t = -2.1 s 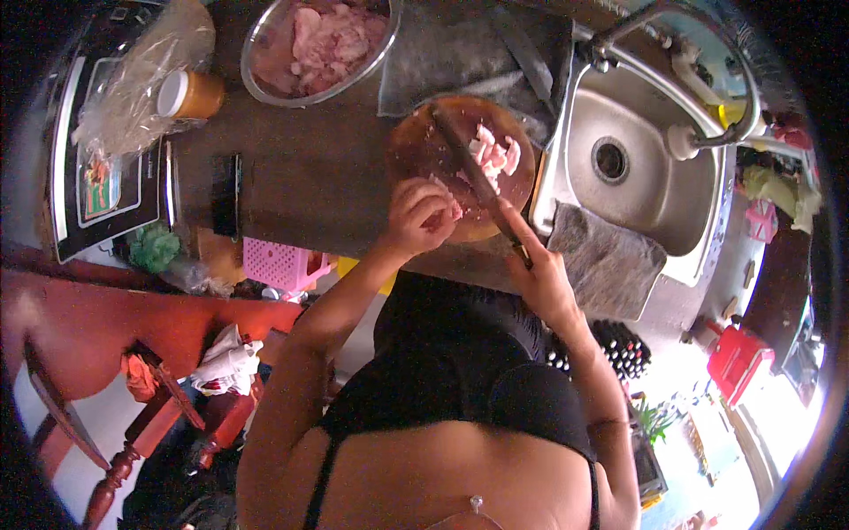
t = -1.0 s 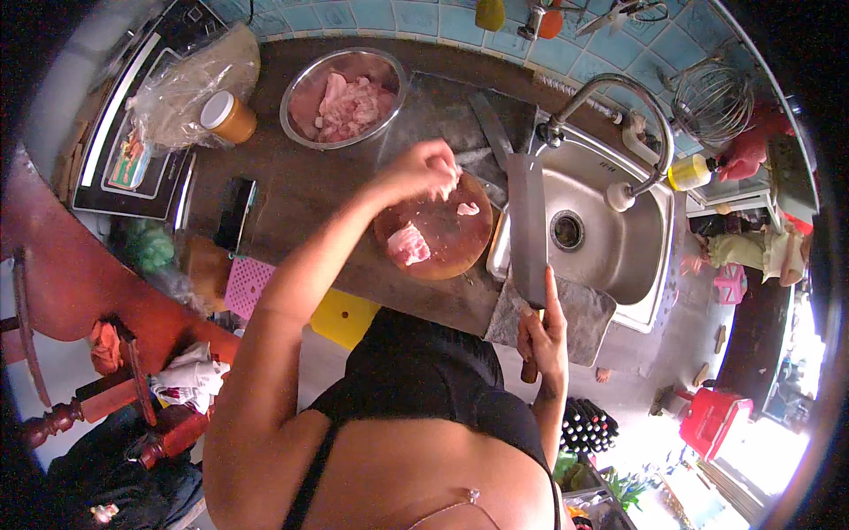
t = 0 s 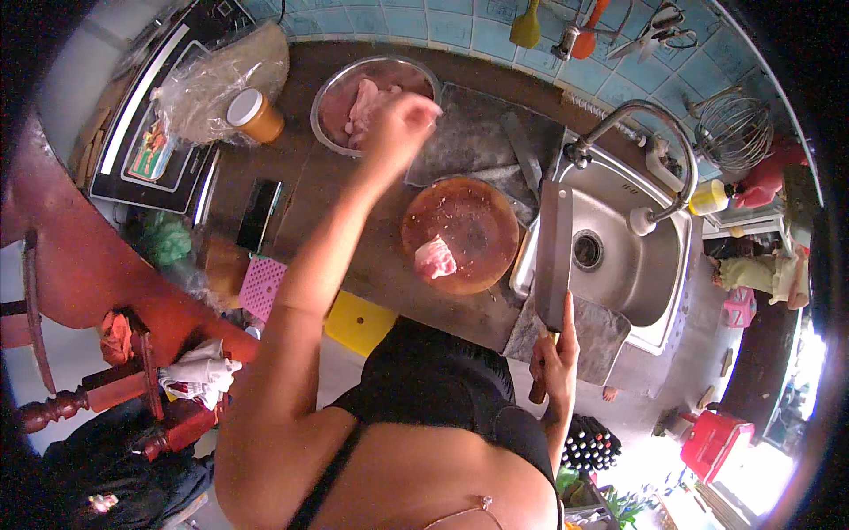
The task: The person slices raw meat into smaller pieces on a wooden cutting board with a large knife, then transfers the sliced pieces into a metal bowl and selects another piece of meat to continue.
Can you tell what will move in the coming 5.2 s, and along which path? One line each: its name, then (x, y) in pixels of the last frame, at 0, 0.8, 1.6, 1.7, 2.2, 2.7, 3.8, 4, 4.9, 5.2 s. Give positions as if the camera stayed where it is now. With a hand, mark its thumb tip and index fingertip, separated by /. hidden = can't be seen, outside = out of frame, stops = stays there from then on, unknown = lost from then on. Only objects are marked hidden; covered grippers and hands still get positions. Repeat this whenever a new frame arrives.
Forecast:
large kitchen knife: (553, 272) (520, 262) (479, 279) (476, 281) (472, 279) (475, 282) (475, 286) (462, 238) (464, 236) (472, 266)
chunk of raw meat: (434, 258) (476, 230) (467, 248) (467, 249) (467, 248) (467, 251) (465, 256) (465, 253) (458, 258) (460, 251)
left hand: (432, 116)/(436, 110) (478, 244)/(477, 207) (465, 269)/(474, 257) (465, 271)/(473, 257) (461, 268)/(473, 255) (461, 268)/(471, 255) (461, 270)/(471, 257) (465, 269)/(474, 254) (462, 271)/(465, 255) (461, 264)/(467, 252)
right hand: (543, 333)/(567, 295) (520, 329)/(535, 293) (492, 351)/(494, 309) (490, 355)/(492, 318) (482, 350)/(484, 311) (490, 353)/(489, 314) (493, 365)/(490, 318) (484, 315)/(479, 276) (477, 310)/(478, 270) (486, 339)/(487, 300)

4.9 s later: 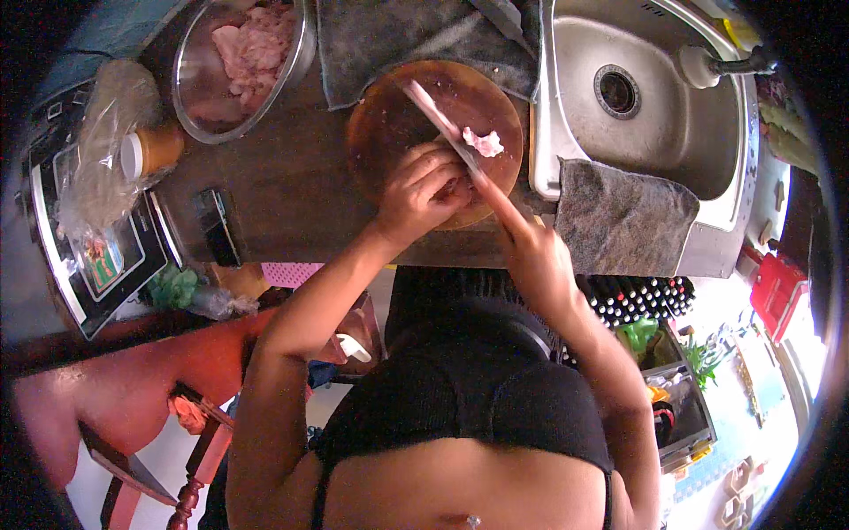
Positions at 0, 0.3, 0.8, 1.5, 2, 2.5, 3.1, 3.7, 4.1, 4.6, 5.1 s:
large kitchen knife: (451, 136) (478, 170) (488, 197) (487, 187) (470, 181) (489, 197) (444, 137) (476, 156) (486, 200) (494, 196) (496, 189)
chunk of raw meat: (451, 179) (449, 167) (451, 164) (448, 167) (444, 170) (445, 170) (444, 174) (454, 157) (446, 161) (451, 168) (454, 169)
right hand: (504, 228)/(487, 178) (526, 258)/(512, 214) (533, 279)/(520, 239) (530, 272)/(516, 231) (530, 271)/(507, 226) (538, 288)/(523, 247) (506, 218)/(477, 165) (529, 236)/(515, 187) (535, 282)/(518, 243) (547, 275)/(522, 240) (546, 274)/(529, 234)

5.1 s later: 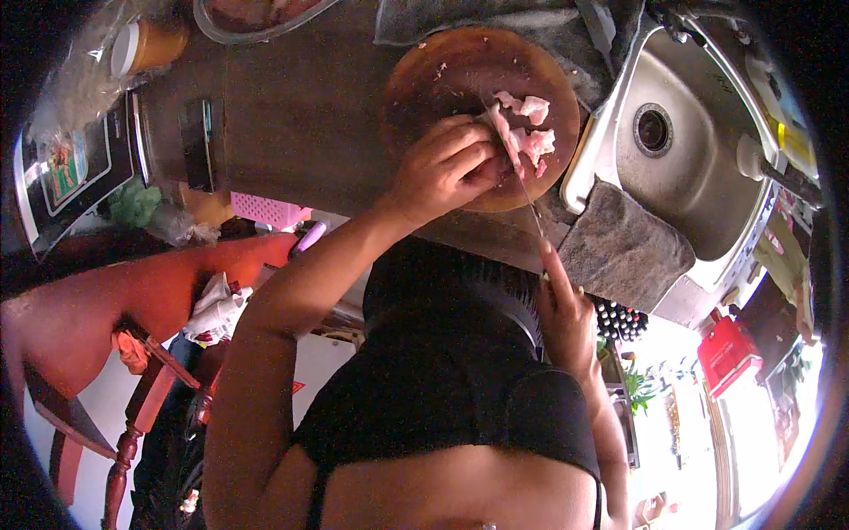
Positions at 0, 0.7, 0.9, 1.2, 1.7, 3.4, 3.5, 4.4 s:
large kitchen knife: (523, 183) (492, 100) (532, 135) (506, 164) (464, 101) (508, 170) (507, 171) (461, 103)
chunk of raw meat: (494, 150) (481, 136) (486, 130) (484, 131) (474, 132) (476, 132) (476, 134) (474, 143)
left hand: (494, 172)/(494, 150) (494, 146)/(491, 134) (494, 145)/(494, 132) (486, 150)/(487, 133) (491, 152)/(490, 132) (483, 149)/(481, 138) stops
right hand: (544, 281)/(543, 240) (528, 200)/(526, 143) (546, 227)/(558, 174) (532, 255)/(536, 211) (516, 196)/(503, 146) (541, 268)/(539, 222) (543, 270)/(541, 224) (523, 212)/(508, 163)

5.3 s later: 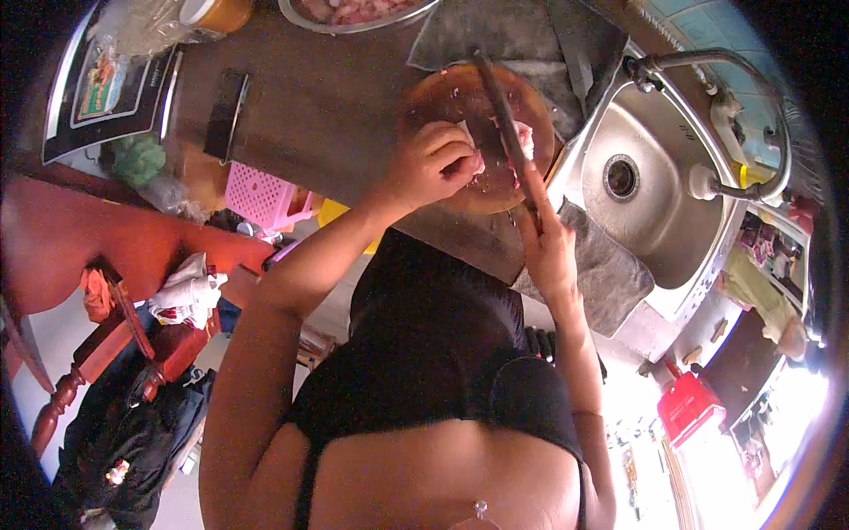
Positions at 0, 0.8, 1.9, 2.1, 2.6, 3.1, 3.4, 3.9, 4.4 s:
large kitchen knife: (511, 136) (516, 171) (489, 206) (488, 208) (477, 189) (482, 194) (447, 118) (508, 191) (481, 197)
chunk of raw meat: (468, 151) (470, 156) (465, 155) (464, 157) (459, 161) (456, 162) (449, 165) (462, 151) (457, 151)
left hand: (473, 164)/(474, 153) (463, 166)/(466, 154) (463, 172)/(468, 157) (463, 172)/(467, 157) (460, 171)/(465, 156) (460, 166)/(462, 154) (463, 165)/(463, 153) (459, 167)/(462, 154) (458, 172)/(457, 151)
right hand: (522, 223)/(531, 173) (521, 266)/(532, 224) (517, 294)/(515, 255) (515, 292)/(512, 251) (500, 268)/(495, 226) (502, 265)/(497, 225) (484, 210)/(479, 166) (515, 272)/(524, 227) (511, 284)/(506, 242)

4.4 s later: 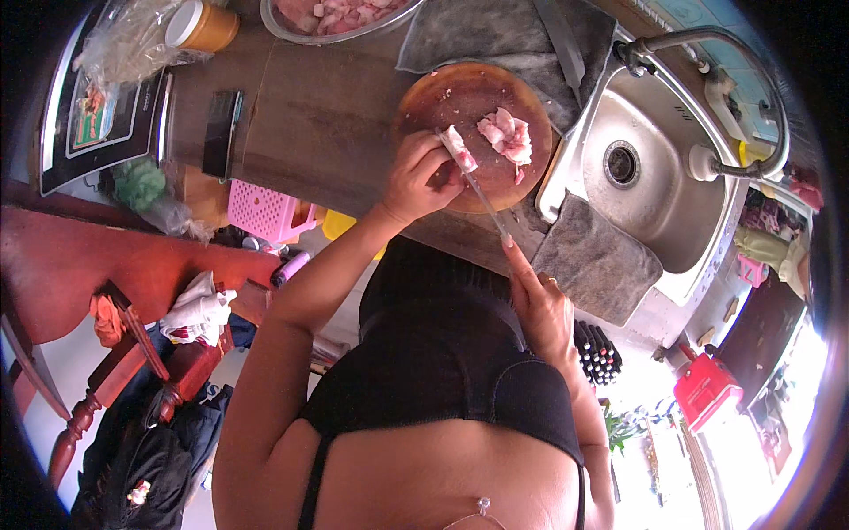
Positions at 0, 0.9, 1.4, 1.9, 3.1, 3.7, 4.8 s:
large kitchen knife: (482, 196) (440, 127) (442, 114) (529, 155) (439, 122) (438, 118) (438, 127)
left hand: (457, 173)/(454, 151) (458, 165)/(459, 149) (465, 167)/(463, 153) (461, 163)/(458, 148) (460, 164)/(457, 151) (457, 159)/(455, 149) (457, 151)/(444, 134)
right hand: (518, 281)/(510, 239) (490, 211)/(473, 162) (483, 199)/(472, 153) (534, 252)/(544, 208) (488, 204)/(476, 159) (488, 205)/(477, 161) (489, 212)/(471, 165)

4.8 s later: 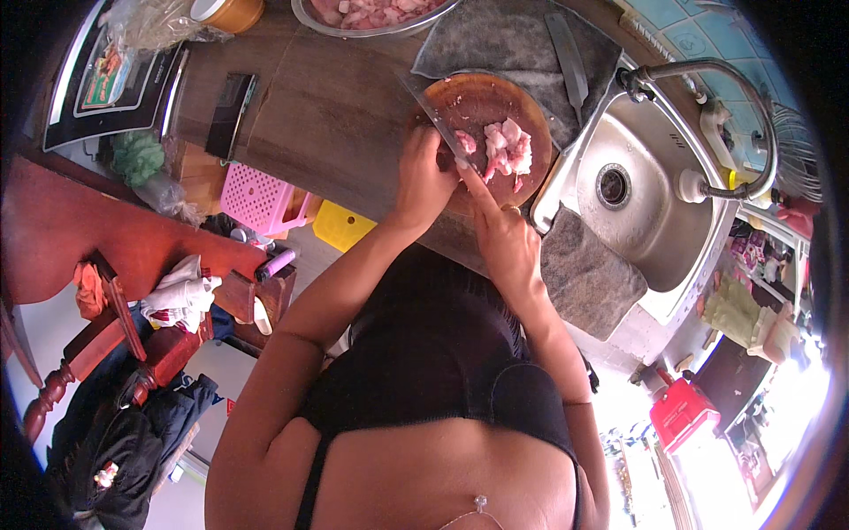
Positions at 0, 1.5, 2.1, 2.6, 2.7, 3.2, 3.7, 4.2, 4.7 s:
large kitchen knife: (444, 132) (469, 179) (456, 158) (465, 179) (448, 134) (473, 177) (460, 183) (464, 188) (472, 191)
left hand: (459, 157)/(449, 140) (453, 141)/(439, 133) (447, 139)/(435, 139) (446, 143)/(436, 143) (444, 143)/(434, 142) stops
right hand: (485, 218)/(473, 171) (486, 260)/(492, 214) (479, 244)/(482, 196) (486, 252)/(488, 205) (474, 217)/(474, 167) (492, 253)/(499, 208) (488, 258)/(485, 212) (500, 264)/(488, 216) (496, 269)/(498, 225)

